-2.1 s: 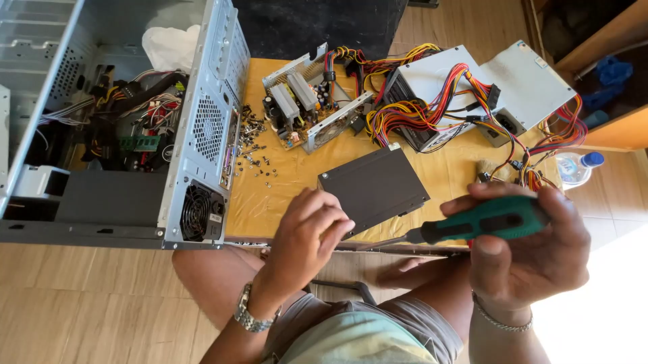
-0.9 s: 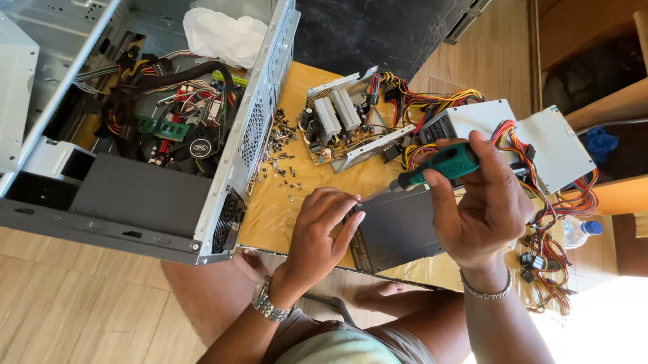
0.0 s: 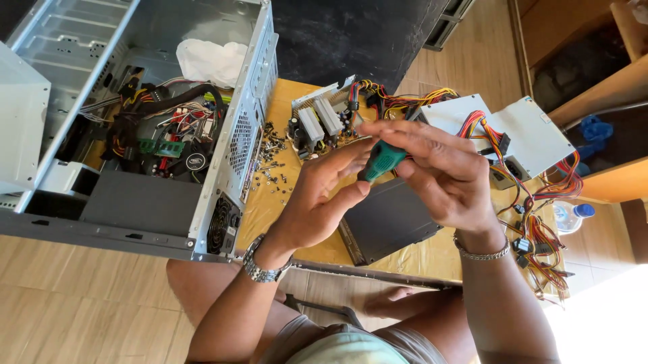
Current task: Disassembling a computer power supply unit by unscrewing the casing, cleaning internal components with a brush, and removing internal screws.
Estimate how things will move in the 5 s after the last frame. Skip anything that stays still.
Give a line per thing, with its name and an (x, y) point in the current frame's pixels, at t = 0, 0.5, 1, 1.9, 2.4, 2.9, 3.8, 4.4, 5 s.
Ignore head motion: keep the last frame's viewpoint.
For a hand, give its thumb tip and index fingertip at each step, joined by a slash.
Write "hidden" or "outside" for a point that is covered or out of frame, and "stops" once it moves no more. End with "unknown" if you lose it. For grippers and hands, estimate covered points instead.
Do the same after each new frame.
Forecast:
green-handled screwdriver: (379, 163) (377, 158) (382, 161) (380, 156) (388, 162) (388, 176) (385, 161) (418, 172) (465, 252)
left hand: (373, 184)/(382, 141) (386, 179)/(389, 158) (389, 185)/(382, 154) (393, 183)/(385, 152) (359, 201)/(367, 177) (340, 209)/(348, 201) (348, 214)/(345, 200) (346, 206)/(349, 201) (305, 192)/(302, 181)
right hand: (400, 162)/(383, 137) (395, 162)/(382, 129) (377, 172)/(381, 134) (386, 159)/(391, 124) (394, 162)/(402, 121) (386, 175)/(395, 137) (389, 152)/(395, 123) (446, 177)/(453, 134) (448, 233)/(444, 219)

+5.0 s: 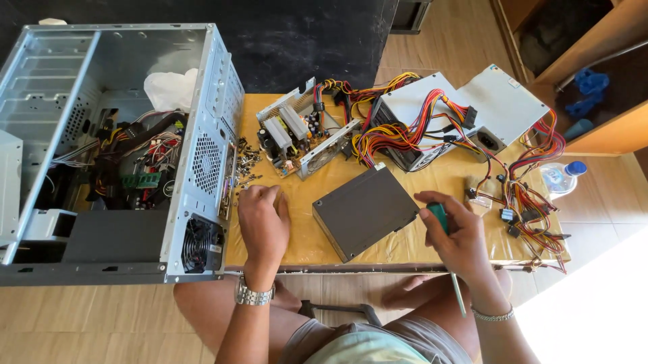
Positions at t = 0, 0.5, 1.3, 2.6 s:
green-handled screwdriver: (441, 229) (446, 263) (451, 160) (416, 148)
black power supply cover: (366, 211) (366, 218) (365, 226) (364, 225)
black power supply body with circuit board: (366, 213) (366, 220) (365, 228) (364, 227)
left hand: (282, 195)/(278, 186) (395, 236)/(370, 190) (399, 263)/(375, 195) (400, 262)/(374, 195)
right hand: (422, 212)/(418, 199) (429, 256)/(423, 234) (477, 147)/(480, 135) (417, 144)/(412, 106)

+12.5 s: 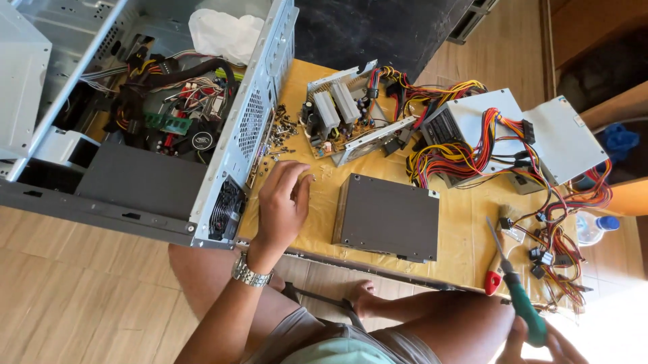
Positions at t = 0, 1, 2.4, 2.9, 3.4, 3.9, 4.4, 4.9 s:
black power supply cover: (389, 217) (428, 218) (363, 280) (403, 224) (407, 237) (439, 252) (453, 256) (465, 270)
black power supply body with circuit board: (387, 219) (425, 220) (412, 228) stops
wooden paintbrush with red tip: (503, 253) (503, 253) (503, 253) (503, 253) (515, 293) (527, 276) (424, 316) (422, 305)
left hand: (308, 176)/(310, 166) (421, 286)/(379, 191) (352, 310)/(367, 234) (406, 252)/(398, 175) (389, 268)/(391, 201) (390, 277)/(421, 193) (402, 292)/(427, 198) (410, 301)/(434, 209)

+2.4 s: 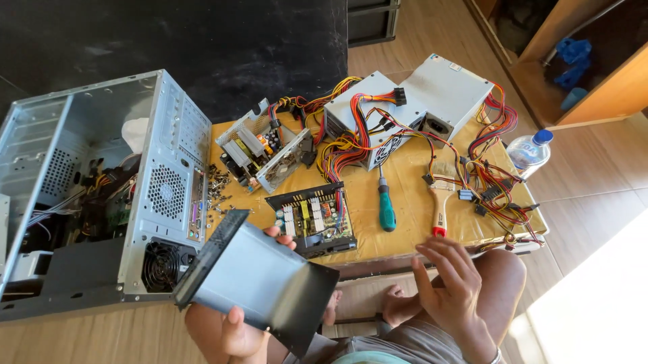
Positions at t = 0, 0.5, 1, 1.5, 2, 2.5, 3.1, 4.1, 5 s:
black power supply cover: (258, 281) (264, 223) (296, 231) (290, 234) (295, 232) (309, 240) (305, 233) (340, 288) (333, 310)
wooden paintbrush with red tip: (441, 198) (441, 198) (445, 241) (455, 222) (356, 293) (353, 284) (399, 233) (395, 337) (440, 268)
left hand: (238, 308)/(260, 242) (256, 244)/(254, 187) (277, 263)/(282, 207) (239, 269)/(276, 193) (247, 276)/(277, 195) (258, 281)/(287, 202) (260, 280)/(282, 198) (292, 266)/(348, 228) (276, 312)/(307, 225)
right hand: (411, 260)/(415, 254) (399, 259)/(409, 241) (453, 249)/(461, 241) (406, 232)/(410, 225) (326, 316)/(308, 277) (331, 312)/(311, 274) (357, 239)/(353, 233) (373, 351)/(344, 342) (383, 289)/(376, 265)

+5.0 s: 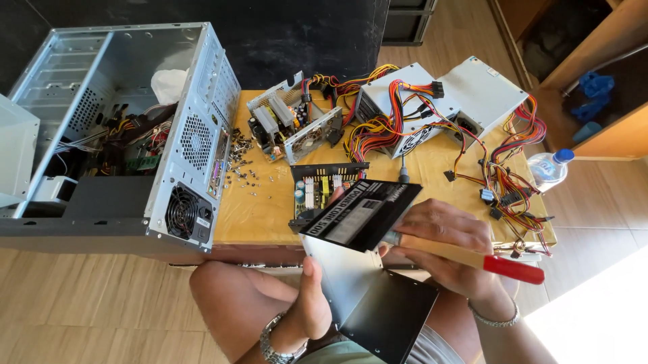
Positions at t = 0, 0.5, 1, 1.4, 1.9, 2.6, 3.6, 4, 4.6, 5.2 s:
black power supply cover: (359, 268) (371, 269) (383, 277) (336, 277) (330, 273) (339, 284) (368, 233) (382, 227) (381, 227) (378, 233)
wooden paintbrush with red tip: (456, 255) (454, 263) (461, 271) (420, 287) (409, 305) (411, 271) (450, 229) (444, 273) (387, 304) (440, 292)
left hand: (310, 257)/(340, 188) (339, 282)/(329, 204) (346, 292)/(346, 211) (306, 235)/(348, 203) (306, 229)/(349, 213) (321, 238)/(355, 211) (308, 229)/(309, 179) (320, 259)/(328, 190) (312, 260)/(332, 191) (300, 265)/(327, 195)
right hand: (403, 262)/(398, 239) (392, 282)/(392, 265) (403, 284)/(385, 267) (389, 306)/(383, 267) (382, 308)/(369, 286) (380, 305)/(365, 268) (392, 219)/(397, 200) (375, 308)/(375, 288) (376, 316)/(339, 262) (383, 243)/(374, 223)

